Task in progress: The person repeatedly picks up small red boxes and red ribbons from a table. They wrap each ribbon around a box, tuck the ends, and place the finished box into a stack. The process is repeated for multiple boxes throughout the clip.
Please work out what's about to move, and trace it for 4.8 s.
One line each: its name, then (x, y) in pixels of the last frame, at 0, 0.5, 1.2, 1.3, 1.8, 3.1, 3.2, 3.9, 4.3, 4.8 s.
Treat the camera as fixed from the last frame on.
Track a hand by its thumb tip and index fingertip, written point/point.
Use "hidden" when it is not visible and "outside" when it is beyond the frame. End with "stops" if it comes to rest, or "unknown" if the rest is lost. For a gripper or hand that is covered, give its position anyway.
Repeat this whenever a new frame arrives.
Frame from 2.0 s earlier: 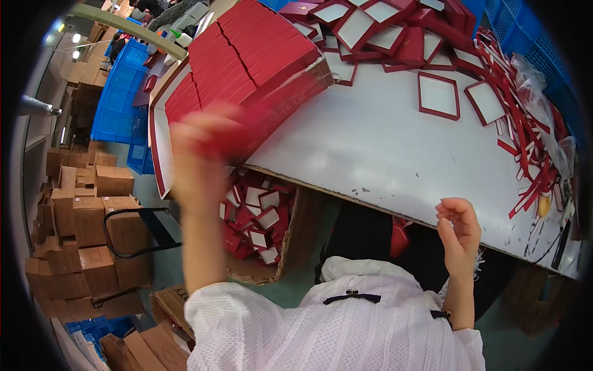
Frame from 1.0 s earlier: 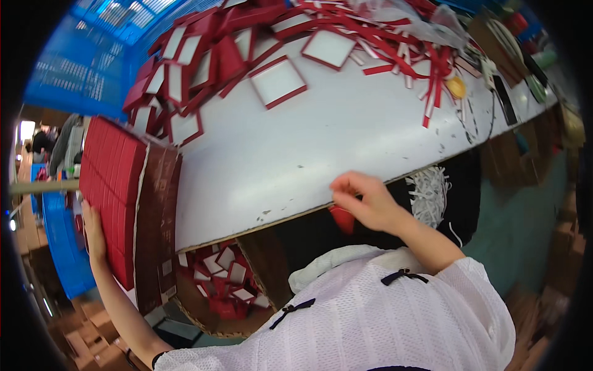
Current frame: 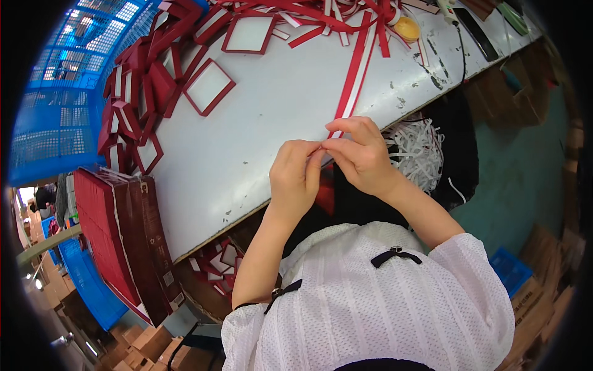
red jewelry box lid: (208, 87) (208, 87) (208, 87) (208, 87) (208, 87) (234, 111) (255, 132) (260, 165) (259, 172) (244, 171)
red ribbon strip: (351, 79) (301, 178) (333, 217) (339, 208) (266, 245) (348, 150) (337, 142) (287, 191) (287, 197) (278, 190)
white backing paper strip: hidden (274, 171) (349, 208) (387, 182) hidden hidden hidden hidden hidden hidden
left hand: (320, 152)/(316, 142) (259, 175)/(271, 175) (317, 222)/(320, 218) (293, 228)/(297, 220) (186, 271)/(195, 277) (195, 140)/(214, 122) (204, 166)/(226, 138) (232, 186)/(257, 162) (238, 198)/(261, 177) (244, 191)/(245, 173)
right hand: (334, 151)/(331, 142) (307, 187)/(306, 182) (352, 200)/(352, 198) (410, 162)/(404, 162) (449, 139)/(462, 125) (335, 120)/(328, 131) (306, 118)/(307, 105) (300, 192)/(314, 197) (303, 201)/(318, 204) (304, 189)/(307, 191)

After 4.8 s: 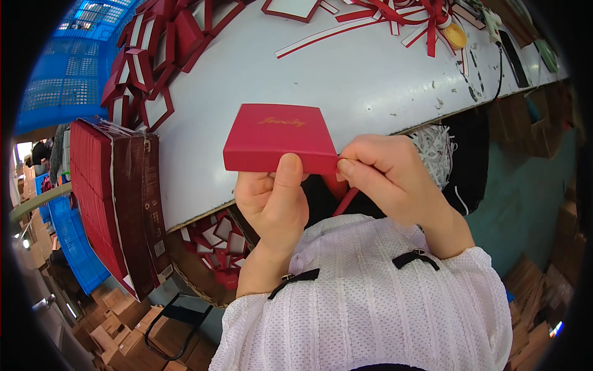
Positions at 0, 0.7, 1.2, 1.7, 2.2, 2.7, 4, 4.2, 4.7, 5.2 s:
red jewelry box lid: (280, 137) (275, 144) (280, 122) (279, 119) (296, 122) (290, 122) (303, 171) (250, 193) (87, 218) hidden
red ribbon strip: (324, 164) (317, 140) (316, 133) (297, 136) (315, 137) (324, 129) (324, 172) (273, 187) (90, 216) hidden
red ribbon strip: (334, 31) (334, 31) (334, 31) (334, 31) (334, 31) (334, 31) (334, 31) (334, 31) (349, 89) (283, 158)
left hand: (281, 160)/(285, 138) (209, 165)/(220, 142) (224, 137)/(241, 119) (256, 139)/(280, 113) (238, 132)/(260, 117) (231, 144)/(250, 121) (299, 168)/(295, 163) (245, 194)/(251, 188) (80, 232)/(84, 226) (98, 178)/(96, 170)
right hand: (348, 169)/(349, 172) (342, 124)/(328, 115) (359, 122)/(351, 111) (338, 137)/(333, 120) (361, 117)/(355, 104) (377, 111)/(376, 84) (317, 150)/(323, 159) (322, 62)/(313, 41) (341, 88)/(345, 84) (292, 144)/(297, 148)

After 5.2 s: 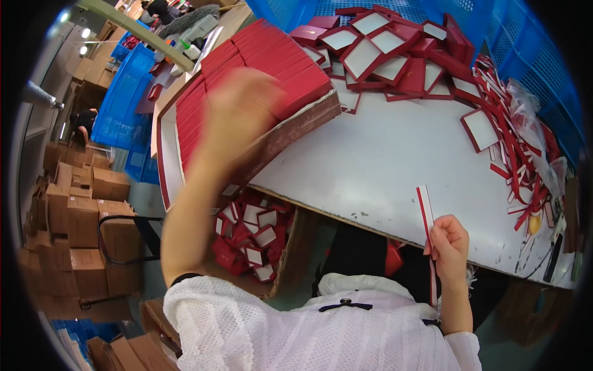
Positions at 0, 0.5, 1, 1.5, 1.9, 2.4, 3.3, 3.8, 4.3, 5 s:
red jewelry box lid: (390, 70) (390, 70) (390, 70) (390, 70) (390, 70) (390, 70) (440, 229) (422, 229) (421, 234) (396, 211)
red ribbon strip: (430, 232) (439, 243) (435, 249) (418, 233) (378, 243) (485, 291) (502, 238) (458, 269) (464, 274) (462, 260)
white backing paper strip: (427, 209) (441, 233) (469, 257) (482, 269) (459, 319) hidden hidden hidden hidden hidden
left hand: (276, 95)/(279, 86) (439, 232)/(445, 237) (432, 252)/(428, 256) (378, 216)/(387, 223) (369, 212)/(374, 227) (416, 128)/(411, 102) (413, 228)/(441, 226) (439, 227)/(455, 225) (446, 252)/(456, 240) (412, 215)/(430, 209)
right hand: (434, 226)/(432, 230) (454, 239)/(460, 227) (439, 253)/(440, 247) (501, 284)/(501, 274) (495, 291)/(506, 282) (532, 305)/(519, 303) (483, 238)/(486, 236) (457, 283)/(458, 296) (458, 289)/(459, 300) (471, 259)/(473, 246)

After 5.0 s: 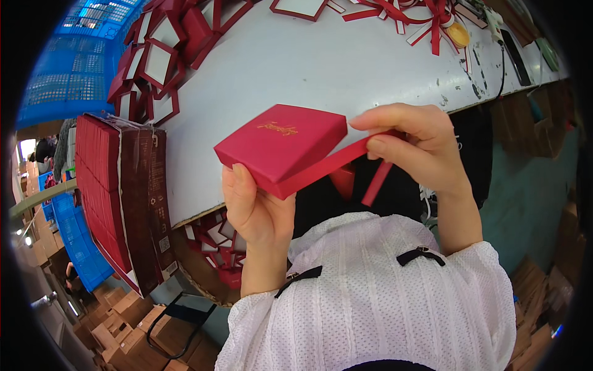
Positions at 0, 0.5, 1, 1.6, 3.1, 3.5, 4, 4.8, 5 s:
red jewelry box lid: (281, 145) (278, 155) (291, 129) (305, 130) (300, 152) (298, 156) (284, 145) (288, 145) (291, 158)
red ribbon strip: (329, 164) (317, 164) (300, 131) (319, 132) (313, 151) (302, 156) (281, 142) (316, 158) (298, 161)
left hand: (225, 167)/(240, 142) (225, 183)/(244, 157) (295, 165)/(307, 167) (310, 139)/(293, 128) (292, 146)/(286, 137) (284, 147)/(280, 142) (257, 150)/(239, 116) (278, 151)/(269, 143) (280, 160)/(270, 151)
right hand: (375, 140)/(358, 123) (357, 128)/(343, 117) (328, 124)/(326, 122) (337, 127)/(327, 121) (348, 131)/(340, 123) (335, 132)/(327, 129) (302, 134)/(301, 133) (344, 150)/(338, 140) (332, 134)/(324, 126)

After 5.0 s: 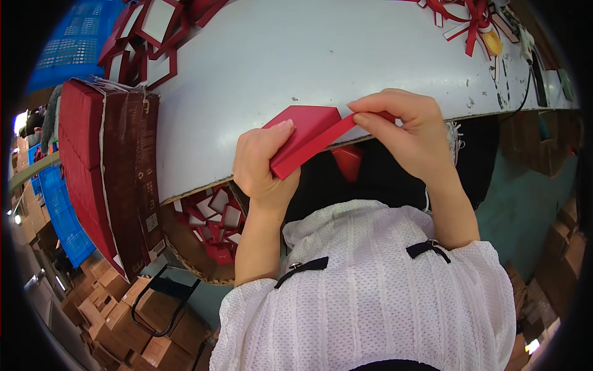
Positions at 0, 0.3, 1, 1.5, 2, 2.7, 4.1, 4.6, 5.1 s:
red jewelry box lid: (301, 134) (298, 138) (279, 125) (301, 100) (307, 106) (305, 115) (138, 206) (73, 178) hidden
red ribbon strip: (320, 142) (307, 147) (293, 130) (316, 122) (321, 140) (316, 122) (142, 209) (75, 177) hidden
left hand: (296, 137)/(288, 127) (287, 138)/(282, 129) (249, 134)/(245, 97) (292, 111)/(294, 92) (305, 114)/(290, 101) (301, 122)/(290, 110) (137, 242)/(123, 235) (65, 193)/(69, 185) (49, 186)/(52, 179)
right hand: (363, 117)/(356, 107) (345, 116)/(339, 109) (320, 119)/(316, 117) (332, 126)/(329, 110) (339, 138)/(346, 102) (324, 123)/(346, 82) (344, 127)/(335, 98) (369, 149)/(365, 143) (345, 156)/(339, 150)

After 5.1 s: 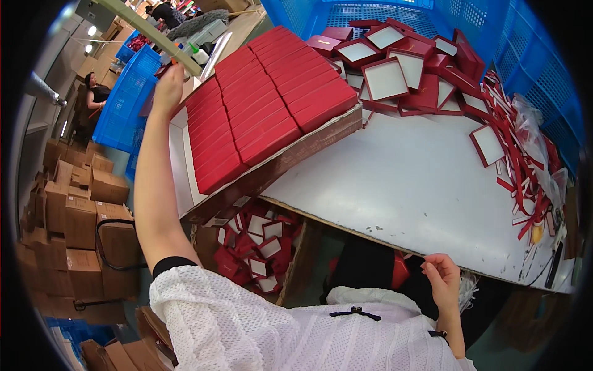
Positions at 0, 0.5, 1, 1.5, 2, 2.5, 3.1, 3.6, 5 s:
red ribbon strip: hidden hidden hidden hidden (493, 198) (471, 251) (475, 255) (462, 267) (514, 312)
left hand: (180, 67)/(184, 66) (238, 40)/(220, 31) (258, 59)/(249, 49) (270, 66)/(264, 51) (444, 212)/(446, 189) (460, 254)/(456, 264) (463, 245)/(462, 248) (460, 260)/(456, 264) (403, 102)/(384, 88)
right hand: (428, 265)/(426, 259) (427, 266)/(426, 261) (436, 265)/(435, 260) (516, 219)/(524, 211) (480, 227)/(482, 229) (470, 262)/(472, 245) (472, 260)/(489, 245) (468, 271)/(472, 268) (531, 305)/(522, 306)

